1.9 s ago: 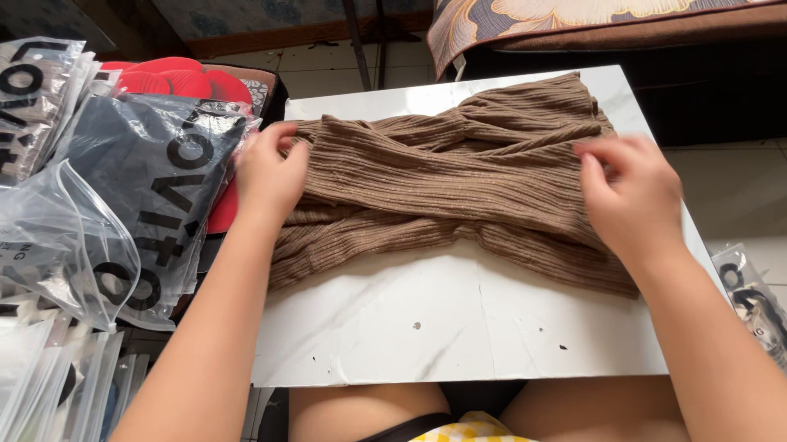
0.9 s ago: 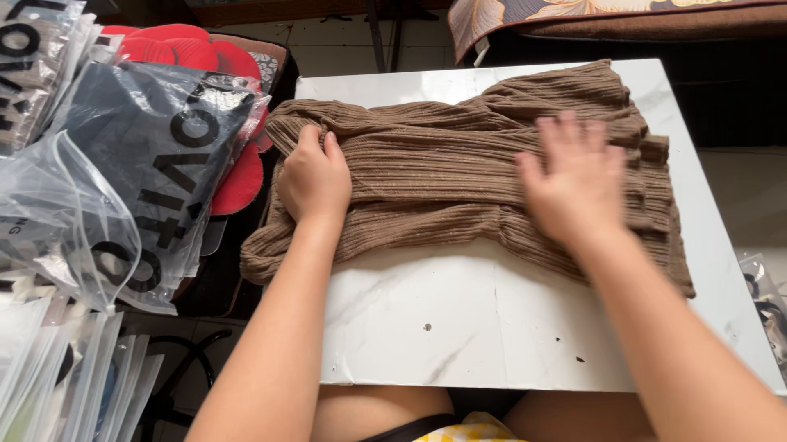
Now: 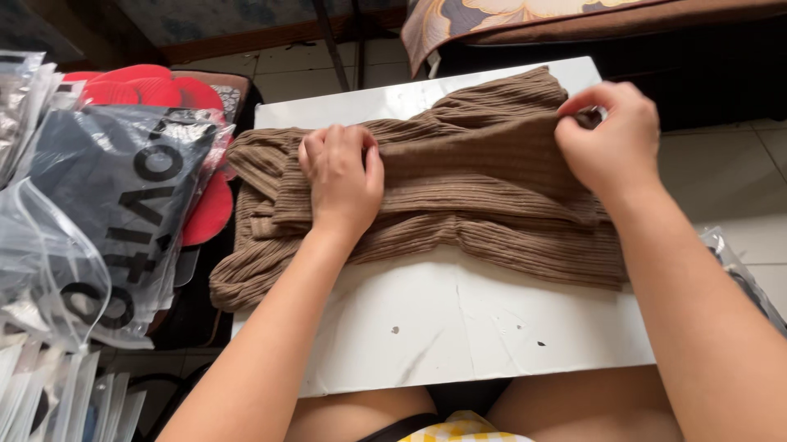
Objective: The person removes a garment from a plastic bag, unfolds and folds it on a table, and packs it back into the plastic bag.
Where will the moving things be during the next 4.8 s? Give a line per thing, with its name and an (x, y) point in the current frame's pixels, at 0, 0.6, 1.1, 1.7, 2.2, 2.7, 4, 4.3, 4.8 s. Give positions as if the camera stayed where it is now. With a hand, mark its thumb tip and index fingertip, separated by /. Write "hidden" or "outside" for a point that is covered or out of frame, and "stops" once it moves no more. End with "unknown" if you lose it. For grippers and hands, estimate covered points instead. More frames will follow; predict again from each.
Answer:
brown ribbed garment: (430, 184) (442, 173) (436, 175) (440, 154) (454, 149) (441, 153) (441, 181) (438, 172) (450, 175)
left hand: (374, 151)/(372, 146) (404, 168)/(387, 132) (405, 167)/(388, 129) (413, 135)/(406, 110) (455, 149)/(450, 152) (457, 192)/(452, 193) (318, 114)/(313, 122) (317, 115)/(312, 118) (346, 119)/(328, 123)
right hand: (569, 123)/(568, 118) (449, 160)/(462, 115) (557, 130)/(569, 96) (612, 163)/(609, 145) (632, 157)/(619, 152) (622, 212)/(606, 228) (557, 121)/(560, 124) (535, 104)/(544, 76) (486, 156)/(512, 105)

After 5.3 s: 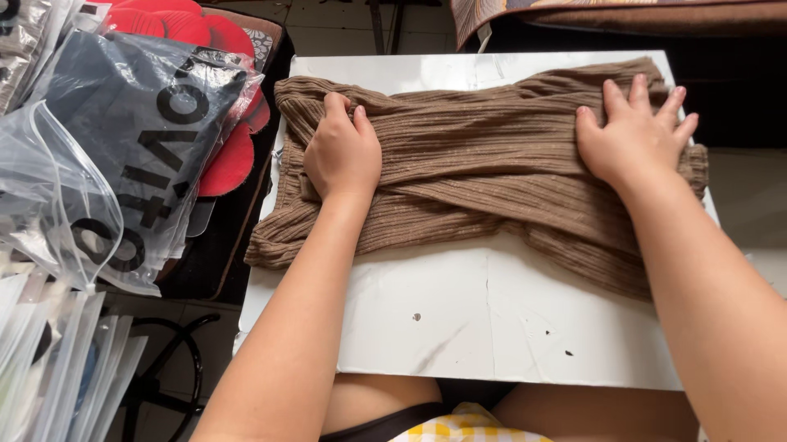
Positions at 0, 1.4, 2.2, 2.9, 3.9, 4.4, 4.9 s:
brown ribbed garment: (473, 169) (506, 175) (470, 178) (495, 175) (570, 160) (459, 170) (433, 172)
left hand: (356, 109)/(346, 113) (340, 108)/(320, 81) (391, 149)/(353, 108) (420, 134)/(385, 93) (470, 113)/(426, 82) (368, 119)/(395, 122) (382, 124)/(384, 112)
right hand: (579, 110)/(608, 77) (447, 166)/(458, 118) (594, 104)/(667, 61) (622, 96)/(658, 68) (754, 43)/(751, 40) (407, 126)/(403, 71) (518, 169)/(521, 170)

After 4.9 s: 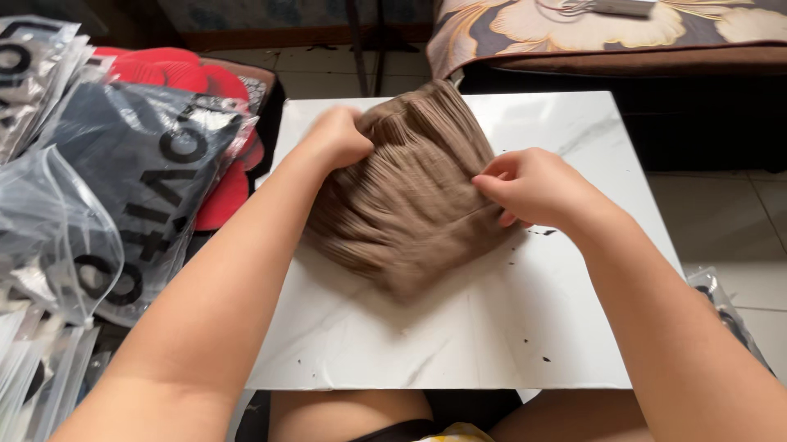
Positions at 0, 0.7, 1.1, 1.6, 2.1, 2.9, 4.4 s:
brown ribbed garment: (412, 190) (402, 173) (405, 160) (400, 144) (404, 133) (420, 163) (397, 189)
left hand: (365, 147)/(367, 136) (315, 164)/(301, 148) (294, 176)/(291, 150) (284, 182)/(289, 158) (416, 152)/(386, 120) (409, 165)/(387, 132) (334, 169)/(335, 141)
right hand: (485, 186)/(490, 187) (498, 102)/(514, 99) (520, 121)/(531, 116) (501, 99)/(518, 63) (433, 172)/(419, 153) (461, 158)/(462, 129) (360, 181)/(383, 151)

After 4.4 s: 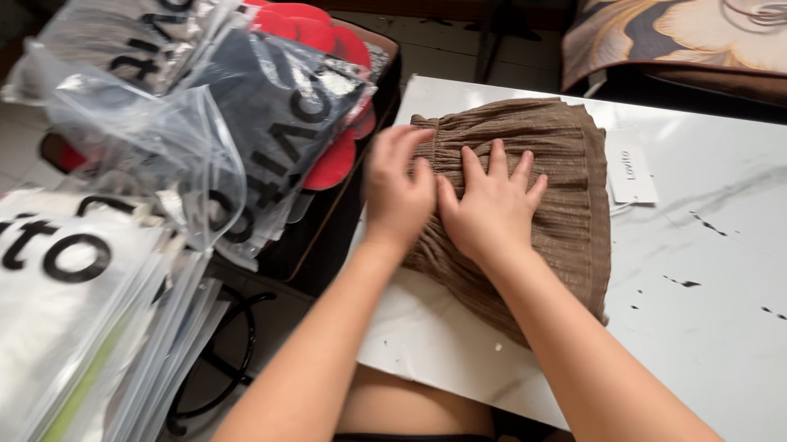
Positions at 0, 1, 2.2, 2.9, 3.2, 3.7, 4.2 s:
brown ribbed garment: (523, 209) (621, 282) (621, 282) (621, 282) (621, 282) (621, 282) (583, 273)
clear plastic zip bag: (145, 150) (379, 77) (431, 170) (481, 157) (448, 116) (425, 111) (464, 134)
left hand: (420, 162)/(427, 133) (401, 138)/(407, 89) (285, 115)/(300, 113) (411, 116)/(392, 86) (447, 182)/(444, 139) (346, 105)/(350, 89) (400, 138)/(399, 114)
right hand: (443, 178)/(470, 149) (481, 166)/(473, 165) (596, 123)/(574, 126) (574, 133)/(548, 120) (479, 143)/(471, 116) (538, 228)/(547, 212) (634, 158)/(661, 137)

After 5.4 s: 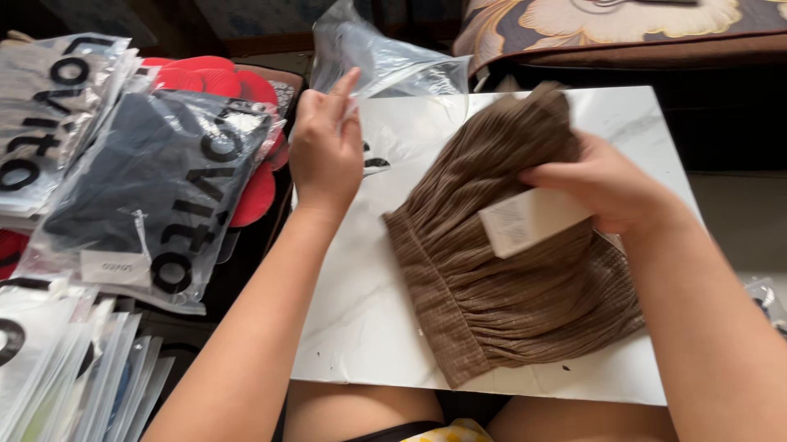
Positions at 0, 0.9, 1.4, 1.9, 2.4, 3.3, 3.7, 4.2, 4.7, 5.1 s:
brown ribbed garment: (516, 246) (563, 261) (563, 261) (566, 263) (525, 261) (505, 242) (520, 222) (531, 203) (505, 199) (496, 197)
clear plastic zip bag: (387, 88) (353, 122) (392, 123) (367, 129) (381, 122) (396, 118) (397, 120) (388, 114) (374, 120) (370, 120)
left hand: (352, 106)/(352, 73) (388, 165)/(391, 129) (387, 174)/(390, 152) (357, 153)/(358, 137) (390, 161)/(391, 134) (382, 197)/(371, 176) (378, 190)/(363, 184) (398, 188)/(387, 188) (397, 189)/(389, 185) (387, 189)/(380, 184)
right hand: (529, 176)/(519, 153) (414, 173)/(402, 157) (434, 157)/(447, 119) (516, 186)/(546, 170) (477, 154)/(482, 153) (489, 123)/(496, 113) (398, 250)/(405, 199) (442, 170)/(453, 149) (401, 149)/(416, 148) (399, 184)/(377, 175)

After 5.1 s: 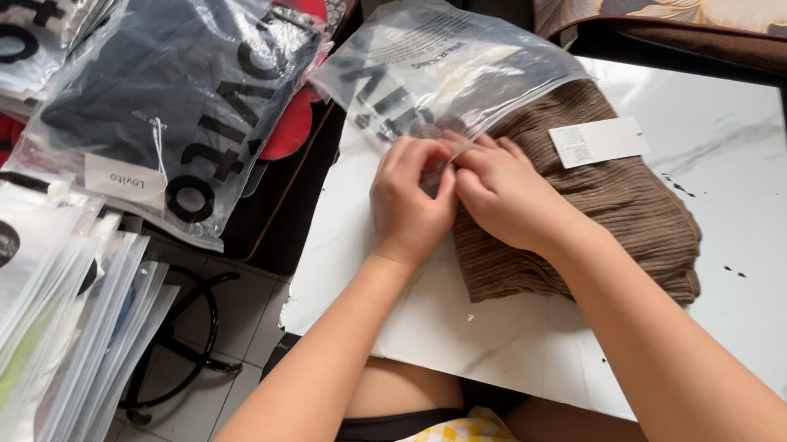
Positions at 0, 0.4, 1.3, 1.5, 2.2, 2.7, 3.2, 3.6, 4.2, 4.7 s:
brown ribbed garment: (572, 196) (544, 209) (457, 222) (451, 224) (424, 173) (451, 185) (485, 202) (537, 239) (498, 179) (472, 146)
clear plastic zip bag: (443, 76) (437, 95) (541, 68) (541, 68) (552, 66) (622, 91) (654, 105) (643, 125) (532, 59) (539, 68)
left hand: (446, 166)/(441, 159) (443, 197)/(427, 179) (481, 193)/(468, 145) (486, 193)/(473, 137) (486, 155)/(491, 113) (543, 215)/(553, 135) (430, 139)/(397, 112) (478, 186)/(461, 162) (426, 121)/(387, 109) (521, 215)/(535, 143)
right hand: (461, 163)/(436, 147) (540, 143)/(518, 108) (558, 165)/(556, 159) (525, 172)/(544, 158) (565, 147)/(558, 126) (577, 168)/(572, 144) (579, 183)/(583, 162) (507, 126)/(507, 108) (593, 141)/(588, 126) (589, 142)/(589, 133)

